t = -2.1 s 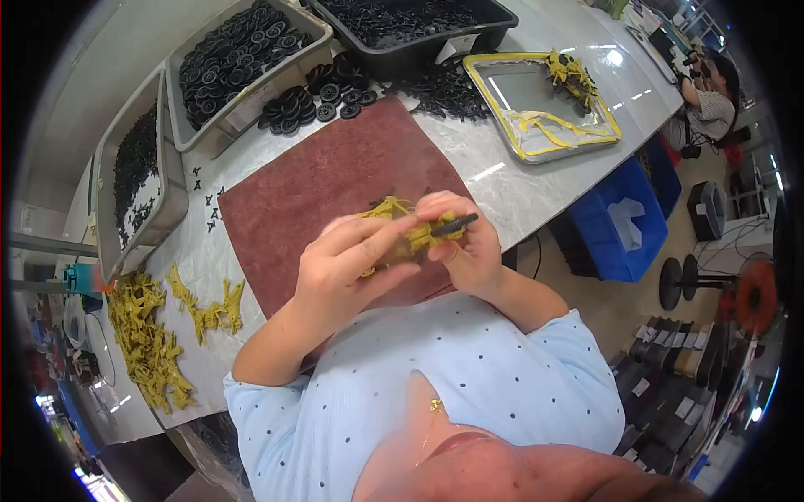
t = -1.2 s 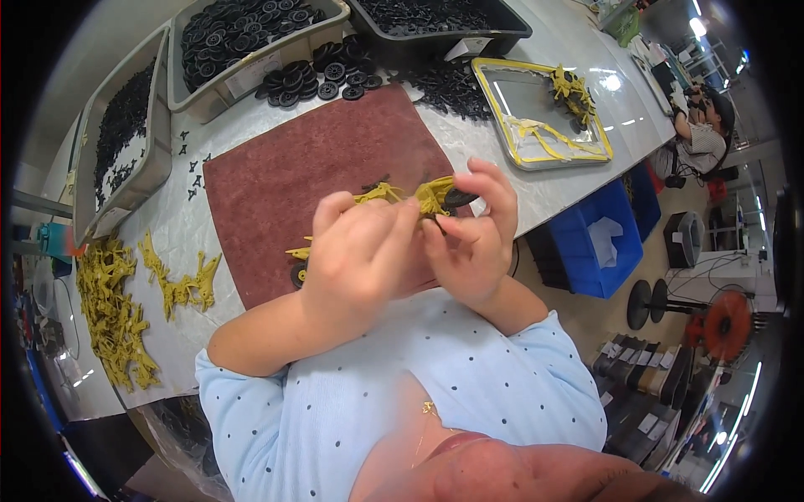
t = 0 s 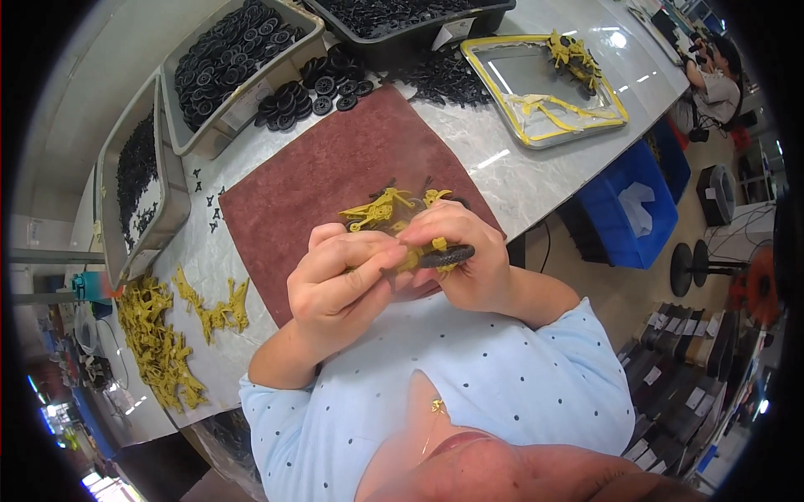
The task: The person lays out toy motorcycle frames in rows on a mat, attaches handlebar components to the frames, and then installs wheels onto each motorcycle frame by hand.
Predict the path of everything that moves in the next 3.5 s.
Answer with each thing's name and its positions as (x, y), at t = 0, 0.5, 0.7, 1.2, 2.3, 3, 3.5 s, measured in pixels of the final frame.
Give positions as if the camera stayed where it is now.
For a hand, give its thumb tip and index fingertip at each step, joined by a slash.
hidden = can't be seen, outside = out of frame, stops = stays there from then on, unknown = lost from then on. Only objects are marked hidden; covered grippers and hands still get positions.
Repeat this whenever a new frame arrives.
yellow toy motorcycle: (412, 257) (405, 258) (394, 213) (393, 223) (388, 245) (384, 248) (377, 233)
left hand: (391, 276)/(400, 255) (373, 232)/(398, 219) (383, 230)/(401, 214) (379, 227)/(398, 220) (394, 261)/(377, 220) (390, 269)/(366, 236) (344, 251)/(337, 216)
right hand: (406, 279)/(411, 237) (425, 264)/(416, 240) (456, 195)/(462, 166) (420, 239)/(424, 230) (403, 261)/(414, 225) (400, 249)/(402, 232) (396, 248)/(413, 208)

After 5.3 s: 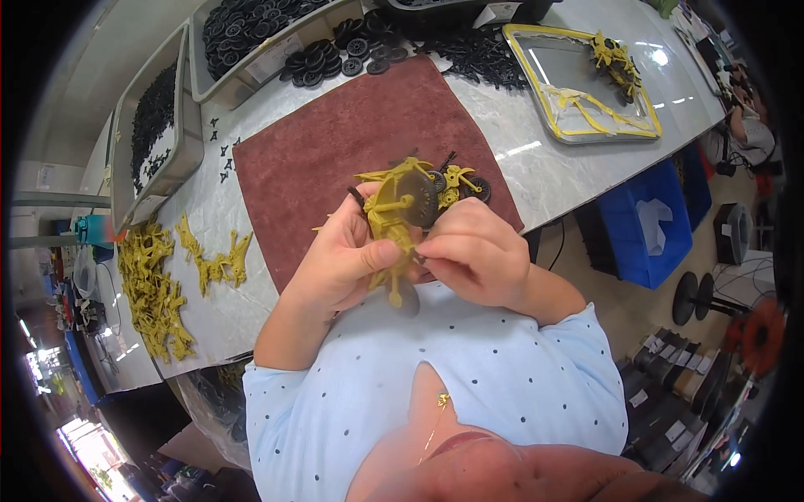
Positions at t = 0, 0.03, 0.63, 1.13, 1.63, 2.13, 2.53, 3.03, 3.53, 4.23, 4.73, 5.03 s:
yellow toy motorcycle: (394, 228) (394, 229) (395, 213) (412, 212) (409, 227) (408, 214) (433, 174) (406, 172) (386, 165) (373, 187) (372, 195) (434, 162)
yellow toy motorcycle: (397, 172) (397, 172) (397, 172) (397, 172) (397, 172) (397, 172) (397, 172) (397, 172) (376, 182) (359, 200) (362, 210) (422, 181)
yellow toy motorcycle: hidden hidden hidden hidden hidden hidden (377, 225) (373, 231) (354, 238) (343, 257) stops
left hand: (392, 240)/(397, 184) (393, 241)/(401, 186) (402, 231)/(376, 177) (402, 229)/(385, 183) (402, 259)/(384, 219) (395, 237)/(386, 208) (389, 229)/(372, 161) (359, 255)/(350, 210) (347, 262)/(329, 214) (353, 213)/(333, 189) (339, 216)/(333, 204) (351, 259)/(307, 190)
right hand: (424, 256)/(424, 245) (424, 256)/(424, 244) (425, 271)/(432, 241) (437, 220)/(434, 181) (439, 233)/(435, 195) (436, 218)/(429, 188) (461, 168)/(457, 155) (407, 147)/(421, 154) (378, 156)/(394, 146) (375, 161)/(373, 179) (371, 175)/(370, 175) (441, 152)/(433, 132)

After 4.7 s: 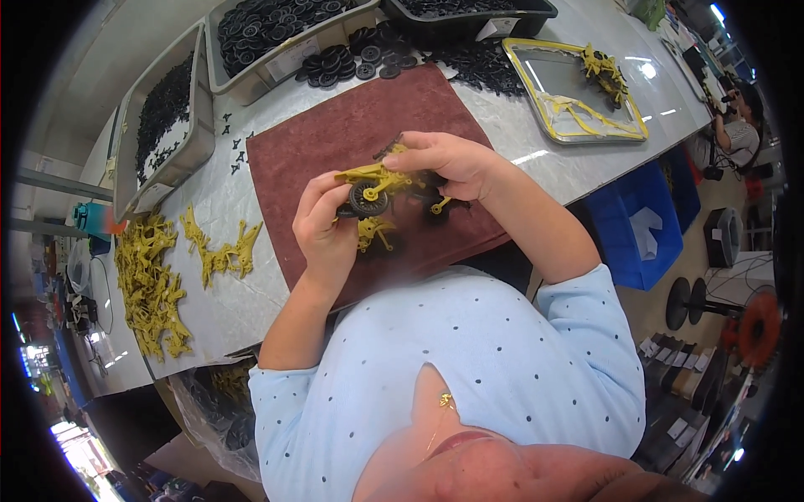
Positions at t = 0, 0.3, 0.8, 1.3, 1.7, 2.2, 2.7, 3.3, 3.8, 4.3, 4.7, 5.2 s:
yellow toy motorcycle: (389, 179) (445, 154) (449, 175) (438, 188) (447, 175) (561, 54) (580, 66) (589, 69) (573, 57) (576, 64) stops
yellow toy motorcycle: (382, 191) (438, 166) (451, 184) (438, 198) (450, 187) (559, 55) (578, 64) (586, 65) (567, 54) (567, 64) stops
yellow toy motorcycle: (440, 201) (440, 201) (440, 201) (436, 208) (451, 197) (552, 107) (597, 68) (604, 72) (594, 69) (585, 67) stops
yellow toy motorcycle: (371, 232) (371, 232) (365, 229) (413, 258) (434, 231) (560, 79) (555, 62) (559, 57) (554, 54) (548, 65) stops
metal tray with yellow tape: (575, 92) (575, 92) (575, 92) (575, 92) (575, 92) (575, 92) (575, 92) (575, 92) (575, 92) (582, 96) (582, 110) (580, 100)
left hand: (357, 200)/(354, 185) (363, 246)/(327, 174) (342, 255)/(334, 204) (407, 273)/(405, 231) (418, 237)/(416, 192) (537, 80)/(549, 55) (526, 61)/(553, 43) (537, 98)/(540, 60) (538, 86)/(531, 46) (530, 145)/(529, 138) (551, 172)/(548, 168) (558, 163)/(556, 159)
right hand: (390, 160)/(387, 163) (453, 142)/(443, 128) (450, 179)/(471, 154) (443, 198)/(463, 160) (450, 180)/(457, 153) (566, 52)/(582, 67) (578, 64)/(590, 85) (577, 77)/(594, 83) (570, 57)/(580, 67) (562, 80)/(566, 77) (610, 135)/(615, 137) (603, 138)/(601, 149)

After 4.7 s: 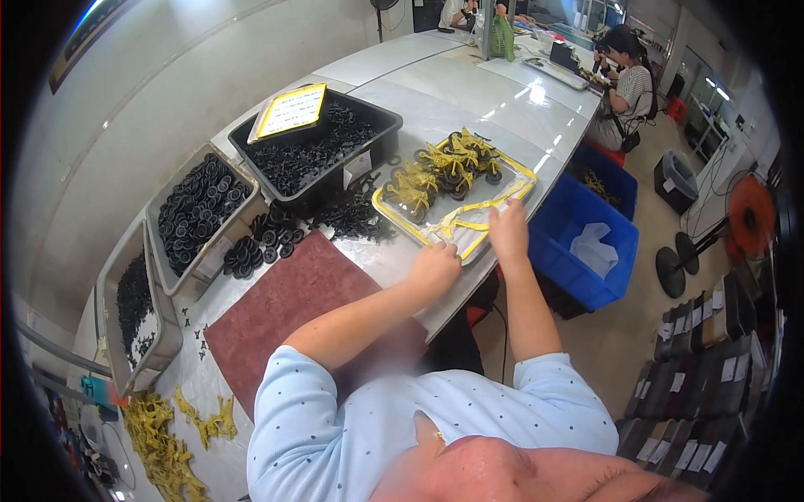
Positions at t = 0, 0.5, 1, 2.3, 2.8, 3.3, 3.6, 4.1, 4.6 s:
metal tray with yellow tape: (455, 201) (452, 191) (441, 189) (430, 197) stops
yellow motorcycle frame: hidden hidden hidden hidden (209, 462) (211, 440) (226, 407) (240, 374) (239, 384)
yellow motorcycle frame: (207, 427) (207, 427) (207, 427) (207, 427) (197, 392) (207, 388) stops
left hand: (451, 272)/(448, 270) (453, 262)/(452, 258) (337, 340)/(343, 328) (188, 464)/(177, 468) (210, 466)/(190, 467) (206, 454)/(192, 449) (214, 421)/(207, 404) (232, 394)/(208, 373) (255, 401)/(217, 377)
right hand: (490, 206)/(498, 203) (493, 208)/(499, 218) (446, 208)/(453, 190) (253, 420)/(229, 411) (224, 421)/(212, 411) (198, 427)/(187, 423) (216, 401)/(192, 392) (236, 387)/(237, 387) (237, 392)/(239, 390)

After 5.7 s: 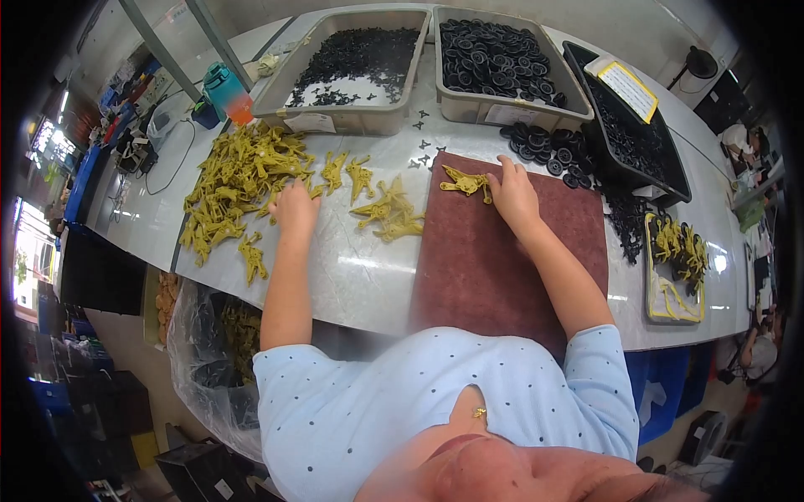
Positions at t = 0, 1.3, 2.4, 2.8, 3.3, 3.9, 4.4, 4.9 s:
yellow motorcycle frame: (305, 193) (535, 232) (548, 193) (546, 201) stops
yellow motorcycle frame: hidden (548, 244) (619, 268) (606, 272) (402, 266) (373, 261) stops
yellow motorcycle frame: (253, 257) (253, 257) (253, 257) (253, 257) (253, 257) (247, 245) (397, 246) (451, 247)
left hand: (314, 198)/(297, 181) (529, 255)/(540, 215) (538, 207)/(546, 182) (531, 203)/(540, 192) (329, 173)/(327, 168) (257, 252)/(237, 253) (398, 251)/(390, 211) (463, 278)/(449, 215)
right hand: (493, 175)/(503, 161) (543, 247)/(541, 242) (628, 281)/(620, 280) (617, 287)/(609, 285) (425, 258)/(424, 263) (421, 266)/(415, 246) (411, 265)/(405, 260) (459, 281)/(464, 268)

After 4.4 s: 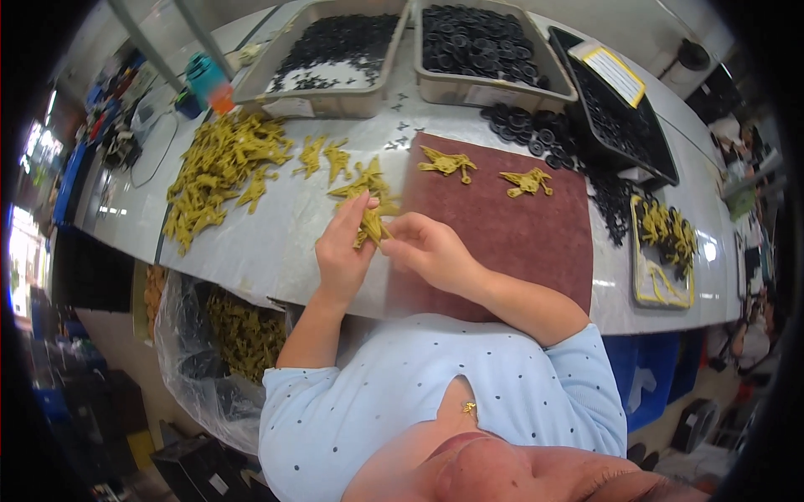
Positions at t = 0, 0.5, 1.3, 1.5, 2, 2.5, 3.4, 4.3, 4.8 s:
yellow motorcycle frame: (526, 182) (526, 182) (526, 182) (526, 182) (534, 178) (526, 177) (510, 174) stops
yellow motorcycle frame: (371, 223) (423, 222) (596, 179) (588, 189) (577, 188) (561, 186) stops
yellow motorcycle frame: hidden hidden hidden hidden hidden hidden (278, 146) (408, 215) (409, 225)
left hand: (376, 231)/(366, 190) (441, 257)/(423, 191) (386, 225)/(363, 179) (382, 246)/(360, 198) (520, 197)/(529, 173) (503, 183)/(514, 171) (277, 153)/(280, 142) (396, 231)/(396, 188) (414, 252)/(413, 208)
right hand: (387, 243)/(381, 239) (435, 259)/(440, 245) (598, 204)/(588, 202) (601, 204)/(594, 205) (592, 197)/(586, 198) (579, 190)/(576, 202) (495, 189)/(498, 173) (409, 235)/(409, 240) (417, 244)/(415, 244)

